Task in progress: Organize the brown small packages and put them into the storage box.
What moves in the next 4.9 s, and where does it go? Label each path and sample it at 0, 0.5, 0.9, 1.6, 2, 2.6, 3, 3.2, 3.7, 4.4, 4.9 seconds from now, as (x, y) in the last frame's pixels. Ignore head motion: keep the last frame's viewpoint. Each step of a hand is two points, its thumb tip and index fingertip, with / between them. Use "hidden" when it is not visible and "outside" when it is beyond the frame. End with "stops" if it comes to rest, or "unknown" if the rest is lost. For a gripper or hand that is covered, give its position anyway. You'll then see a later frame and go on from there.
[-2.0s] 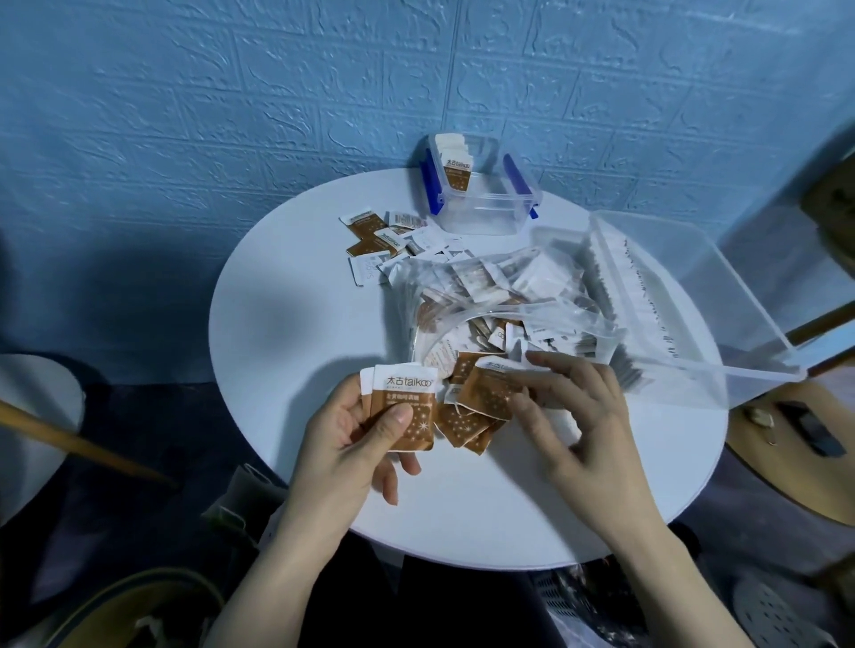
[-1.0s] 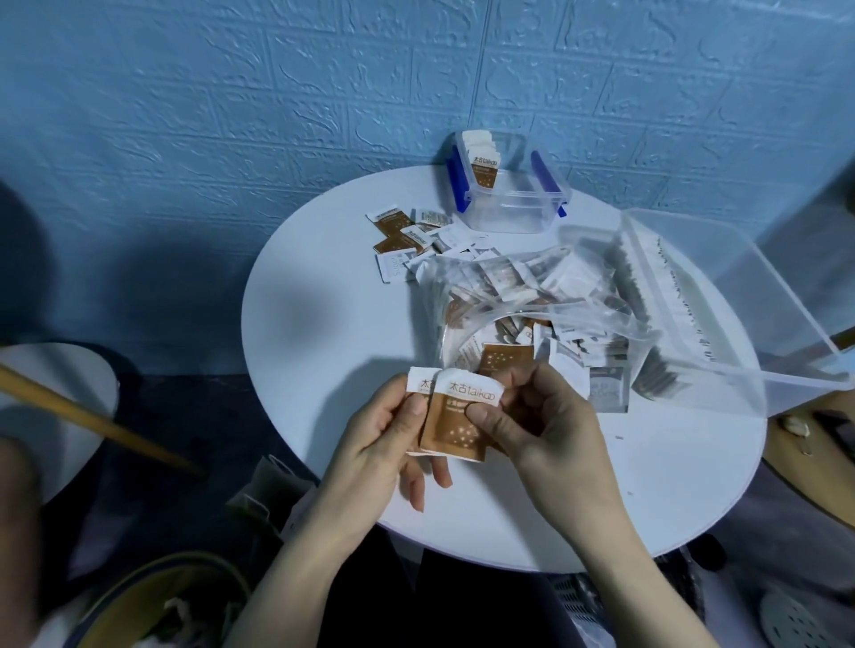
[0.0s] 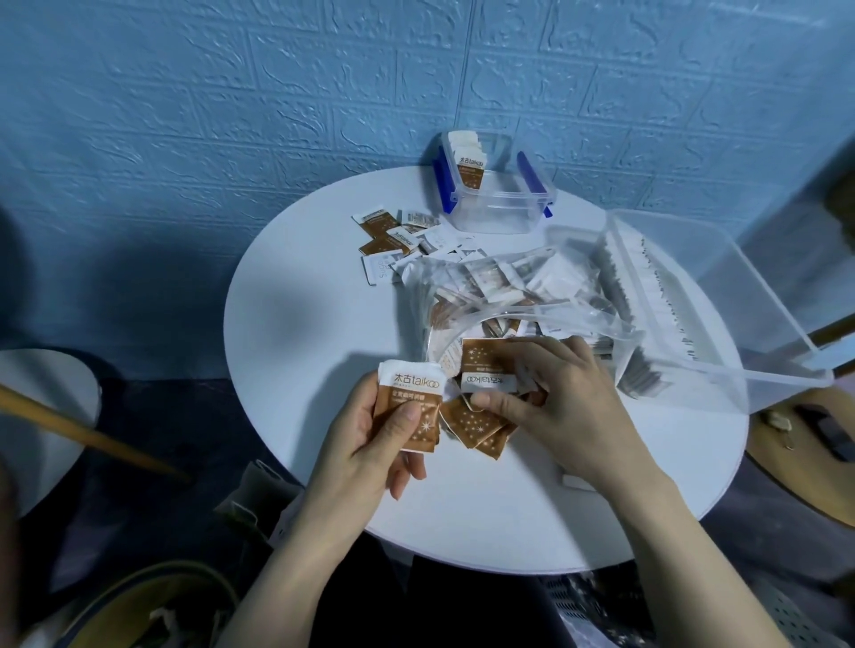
stack of brown sugar packets: (407, 406) (410, 406) (413, 406) (416, 418) (412, 453) (424, 432) (405, 393) (406, 398) (408, 400) (398, 416) (432, 477)
brown sugar packet: (489, 366) (477, 364) (510, 372) (422, 425) (409, 464) (422, 442) (404, 396) (405, 400) (406, 403) hidden hidden
brown sugar packet: hidden hidden hidden hidden (488, 390) (491, 385) (492, 382) (492, 383) (515, 356) (431, 407) (431, 488)
left hand: (417, 407)/(422, 384) (421, 409)/(419, 376) (426, 410)/(415, 368) (430, 426)/(420, 377) (422, 472)/(418, 413) (433, 456)/(424, 422) (418, 404)/(417, 387) (418, 409)/(418, 390) (427, 413)/(421, 390) (383, 385)/(423, 384) (444, 488)/(442, 435)
right hand: (469, 396)/(489, 346) (477, 385)/(485, 332) (512, 371)/(523, 377) (442, 423)/(444, 374) (418, 462)/(426, 435) (430, 440)/(445, 416) (485, 384)/(521, 346) (472, 394)/(516, 356) (516, 370)/(531, 372) (436, 428)/(438, 420) (436, 516)/(441, 444)

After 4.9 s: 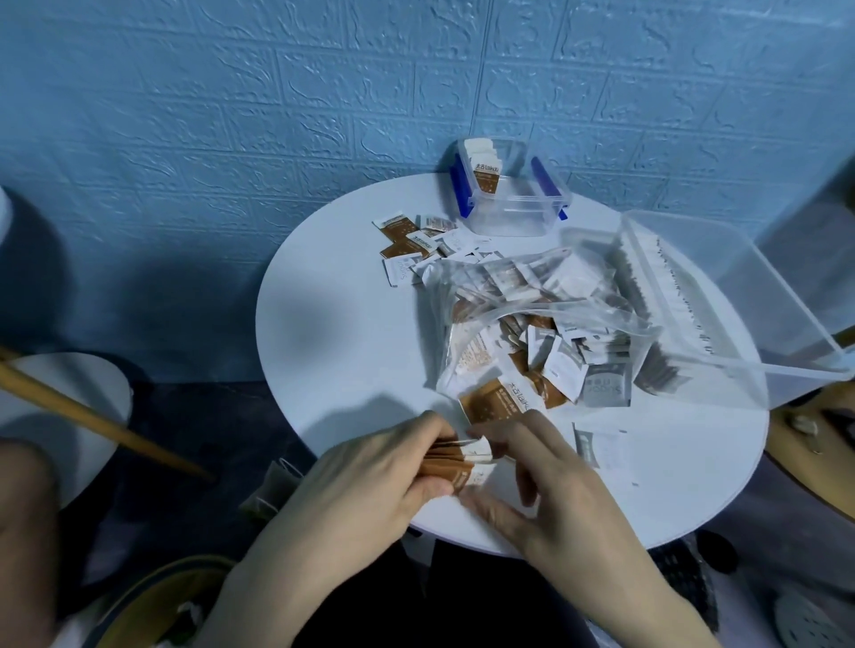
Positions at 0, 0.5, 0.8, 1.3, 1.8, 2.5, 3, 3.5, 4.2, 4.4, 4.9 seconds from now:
stack of brown sugar packets: (457, 462) (448, 460) (449, 456) (492, 303) (544, 148) (489, 182) stops
brown sugar packet: (456, 473) (449, 469) (450, 463) (495, 302) (544, 150) hidden hidden hidden hidden hidden hidden
brown sugar packet: (500, 402) (500, 402) (500, 402) (500, 402) (500, 402) (500, 402) (500, 402) (500, 402) (500, 402) (495, 409) (445, 406)
brown sugar packet: (514, 439) (514, 439) (514, 439) (514, 439) (514, 439) (514, 439) (514, 439) (514, 439) (514, 439) (514, 439) (508, 421)
left hand: (467, 473)/(465, 423) (445, 488)/(453, 433) (438, 476)/(451, 427) (482, 337)/(473, 282) (485, 206)/(470, 184) (485, 215)/(487, 179) (486, 215)/(488, 177) (477, 204)/(476, 171) (531, 436)/(497, 379) (505, 447)/(485, 381) (456, 399)/(450, 386)
right hand: (461, 499)/(465, 431) (451, 482)/(460, 450) (457, 480)/(467, 447) (503, 325)/(505, 293) (553, 168)/(555, 149) (486, 194)/(488, 145) (489, 202)/(491, 176) (543, 161)/(545, 115) (556, 447)/(576, 401) (549, 442)/(561, 407) (492, 425)/(514, 367)

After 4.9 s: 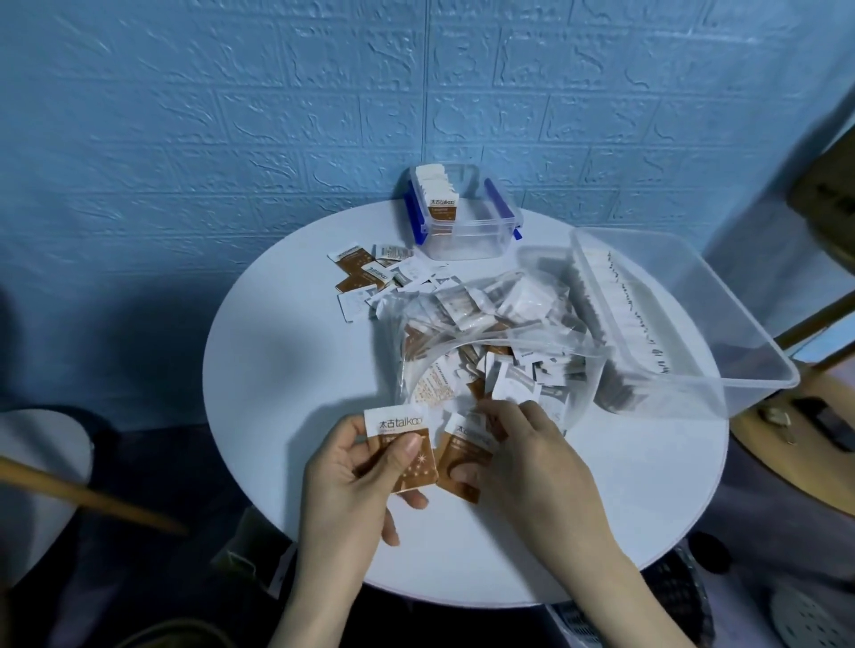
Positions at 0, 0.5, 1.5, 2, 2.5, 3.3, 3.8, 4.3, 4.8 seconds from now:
brown sugar packet: (468, 457) (490, 460) (441, 453) (441, 456) (437, 453) hidden hidden hidden hidden
brown sugar packet: hidden hidden (495, 414) (508, 429) (534, 419) (451, 438) (452, 448) (427, 393) (427, 382)
stack of brown sugar packets: hidden hidden (436, 452) (437, 455) (432, 452) (423, 435) (435, 445) (416, 391) (417, 381)
left hand: (411, 440)/(404, 427) (393, 431)/(402, 424) (441, 457)/(435, 428) (445, 460)/(436, 429) (438, 455)/(434, 431) (444, 448)/(435, 422) (443, 443)/(436, 427) (423, 400)/(411, 385) (422, 387)/(417, 367)
right hand: (451, 463)/(471, 399) (476, 452)/(489, 438) (488, 431)/(483, 390) (478, 456)/(493, 402) (509, 407)/(491, 389) (469, 413)/(452, 406) (462, 444)/(475, 457) (488, 405)/(484, 406) (456, 440)/(449, 393)

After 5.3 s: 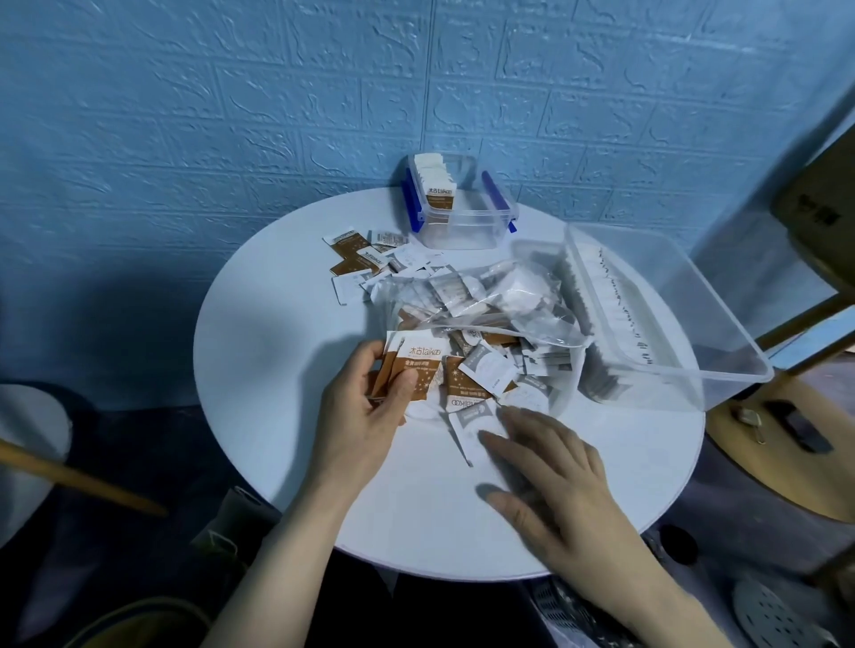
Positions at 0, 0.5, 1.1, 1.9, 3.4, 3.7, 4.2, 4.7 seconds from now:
brown sugar packet: (415, 369) (411, 406) (398, 408) (401, 407) hidden hidden hidden hidden
brown sugar packet: (465, 383) (465, 383) (463, 378) (484, 383) (400, 407) (394, 404) (396, 408) hidden
brown sugar packet: hidden hidden hidden hidden hidden hidden (476, 377) (437, 448)
stack of brown sugar packets: (407, 366) (404, 403) (392, 407) (393, 406) (386, 405) (382, 403) (383, 405) (421, 444)
left hand: (411, 370)/(409, 356) (410, 411)/(404, 396) (400, 412)/(392, 407) (401, 412)/(392, 399) (404, 414)/(379, 396) (386, 415)/(373, 391) (390, 419)/(374, 396) (442, 475)/(425, 413)
right hand: (485, 485)/(480, 431) (509, 421)/(500, 394) (451, 395)/(451, 336) (487, 371)/(513, 383) (459, 420)/(446, 388) (429, 392)/(423, 380) (479, 382)/(477, 384) (441, 459)/(452, 419)

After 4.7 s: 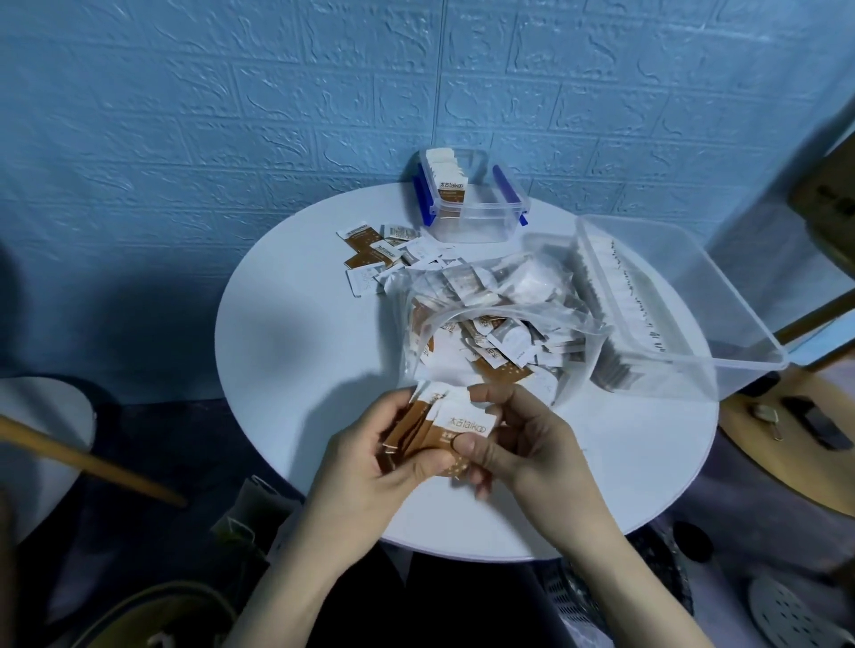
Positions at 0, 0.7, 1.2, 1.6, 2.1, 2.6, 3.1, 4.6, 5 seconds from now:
brown sugar packet: (452, 432) (430, 480) (428, 468) (432, 446) (459, 280) hidden hidden hidden hidden
stack of brown sugar packets: (436, 428) (429, 470) (427, 459) (432, 436) (456, 265) (485, 153) (455, 182) (458, 197) (454, 201)
left hand: (457, 457)/(440, 398) (421, 505)/(424, 433) (420, 486)/(419, 435) (422, 463)/(418, 399) (452, 304)/(445, 264) (449, 226)/(440, 196) (448, 221)/(451, 187) (451, 228)/(450, 182) (439, 200)/(431, 159)
right hand: (456, 442)/(466, 405) (434, 487)/(440, 443) (436, 479)/(435, 435) (438, 467)/(443, 415) (455, 293)/(460, 252) (485, 186)/(488, 157) (457, 201)/(453, 185) (456, 210)/(460, 195) (486, 164)/(491, 128)

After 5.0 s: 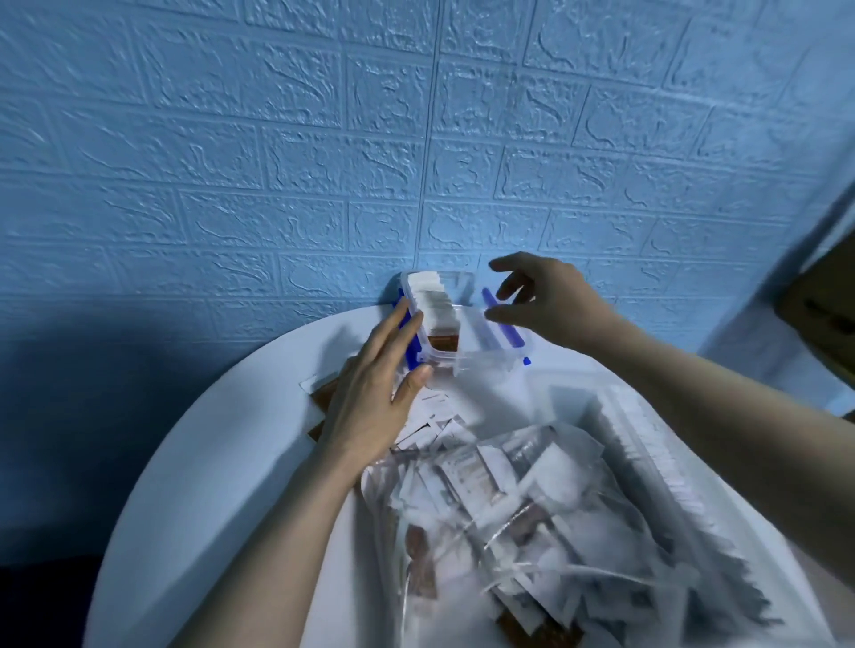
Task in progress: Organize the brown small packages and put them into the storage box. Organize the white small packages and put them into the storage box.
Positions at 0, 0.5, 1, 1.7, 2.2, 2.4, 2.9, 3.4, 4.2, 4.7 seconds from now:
left hand: (432, 360)/(420, 307) (407, 642)/(429, 562) outside outside outside outside outside outside outside outside
right hand: (487, 312)/(488, 268) outside outside outside outside outside outside outside outside outside

